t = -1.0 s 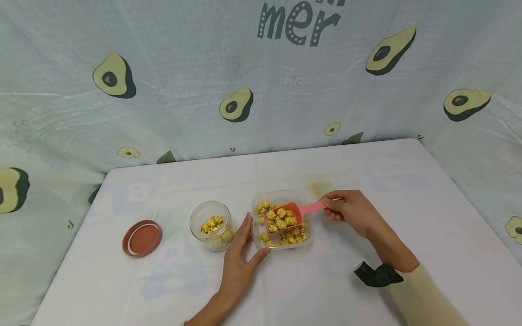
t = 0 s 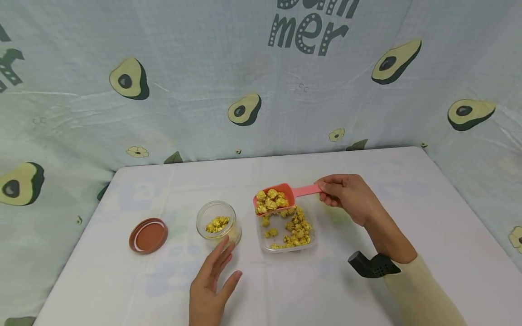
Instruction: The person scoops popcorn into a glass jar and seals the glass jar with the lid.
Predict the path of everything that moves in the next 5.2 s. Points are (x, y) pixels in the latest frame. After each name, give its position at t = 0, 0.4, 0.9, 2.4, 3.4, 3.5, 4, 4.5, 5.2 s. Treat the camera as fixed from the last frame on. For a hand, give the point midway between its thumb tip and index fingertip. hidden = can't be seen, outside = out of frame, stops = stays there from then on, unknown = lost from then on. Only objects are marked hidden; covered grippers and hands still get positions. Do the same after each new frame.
pink plastic scoop: (285, 195) (277, 192) (266, 193) (244, 195) (242, 195) (241, 195) (240, 194) (247, 194) (291, 194)
left hand: (230, 254) (194, 249) (197, 231) (206, 228) (205, 228) (205, 228) (205, 228) (205, 228) (191, 240)
right hand: (314, 185) (306, 181) (296, 181) (271, 177) (265, 173) (266, 173) (263, 170) (273, 170) (294, 177)

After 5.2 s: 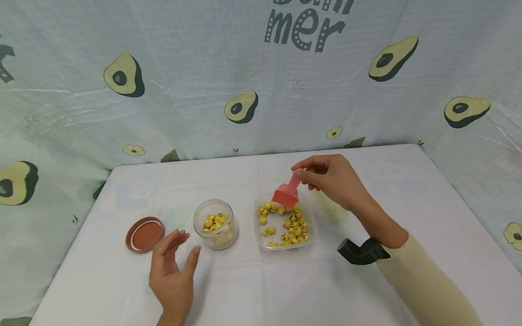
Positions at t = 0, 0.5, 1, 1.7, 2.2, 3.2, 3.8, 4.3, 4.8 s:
pink plastic scoop: (288, 191) (290, 195) (290, 193) (302, 208) (301, 218) (291, 216) (286, 221) stops
left hand: (187, 238) (246, 248) (260, 235) (263, 233) stops
right hand: (291, 174) (288, 179) (287, 181) (298, 182) (313, 191) (310, 194) (304, 199) (307, 202) (309, 204)

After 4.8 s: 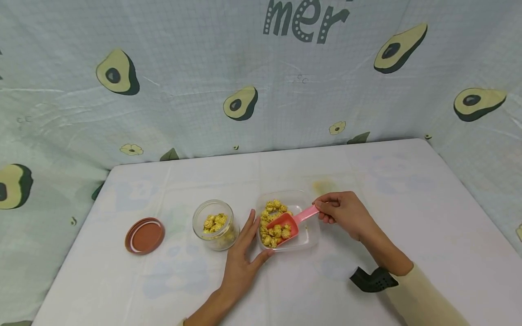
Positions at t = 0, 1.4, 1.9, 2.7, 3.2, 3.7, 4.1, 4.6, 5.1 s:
pink plastic scoop: (290, 223) (293, 221) (297, 215) (292, 195) (275, 191) (255, 190) (244, 194) (239, 195) (236, 195)
left hand: (264, 234) (264, 234) (264, 234) (252, 245) (203, 258) (204, 229) stops
right hand: (312, 205) (316, 204) (322, 199) (321, 182) (304, 175) (286, 173) (274, 174) (266, 172) (256, 167)

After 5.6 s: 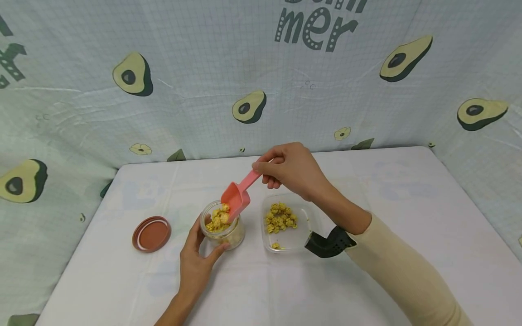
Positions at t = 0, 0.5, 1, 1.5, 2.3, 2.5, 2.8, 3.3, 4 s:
pink plastic scoop: (239, 195) (240, 195) (262, 193) (295, 212) (296, 231) (293, 226) (302, 221) (320, 223) (305, 211)
left hand: (213, 229) (213, 228) (213, 229) (205, 232) (213, 242) (216, 243) (217, 243) (221, 244) (233, 249)
right hand: (253, 169) (256, 169) (289, 172) (318, 191) (315, 217) (314, 218) (324, 212) (331, 211) (323, 206)

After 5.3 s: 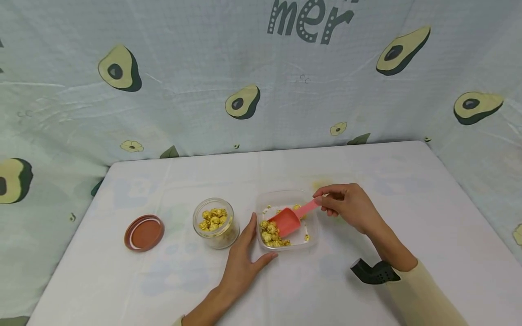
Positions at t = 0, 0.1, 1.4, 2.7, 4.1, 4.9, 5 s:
right hand: (312, 200) (312, 203) (311, 210) (310, 210) (310, 212) (318, 204) (318, 202)

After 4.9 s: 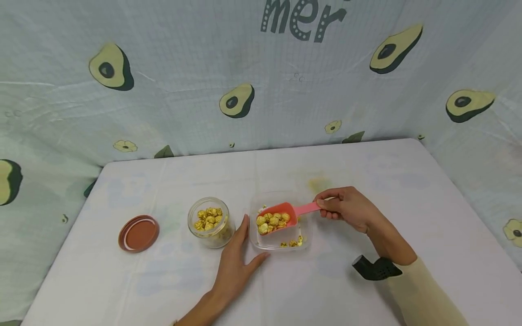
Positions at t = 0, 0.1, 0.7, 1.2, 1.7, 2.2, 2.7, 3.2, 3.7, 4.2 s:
pink plastic scoop: (286, 215) (286, 212) (277, 198) (261, 191) (245, 193) (240, 193) (238, 192) (236, 192) stops
left hand: (254, 235) (253, 238) (214, 258) (190, 236) (200, 224) stops
right hand: (313, 202) (313, 201) (306, 187) (293, 179) (276, 177) (269, 174) (265, 172) (260, 170) (256, 167) (256, 169)

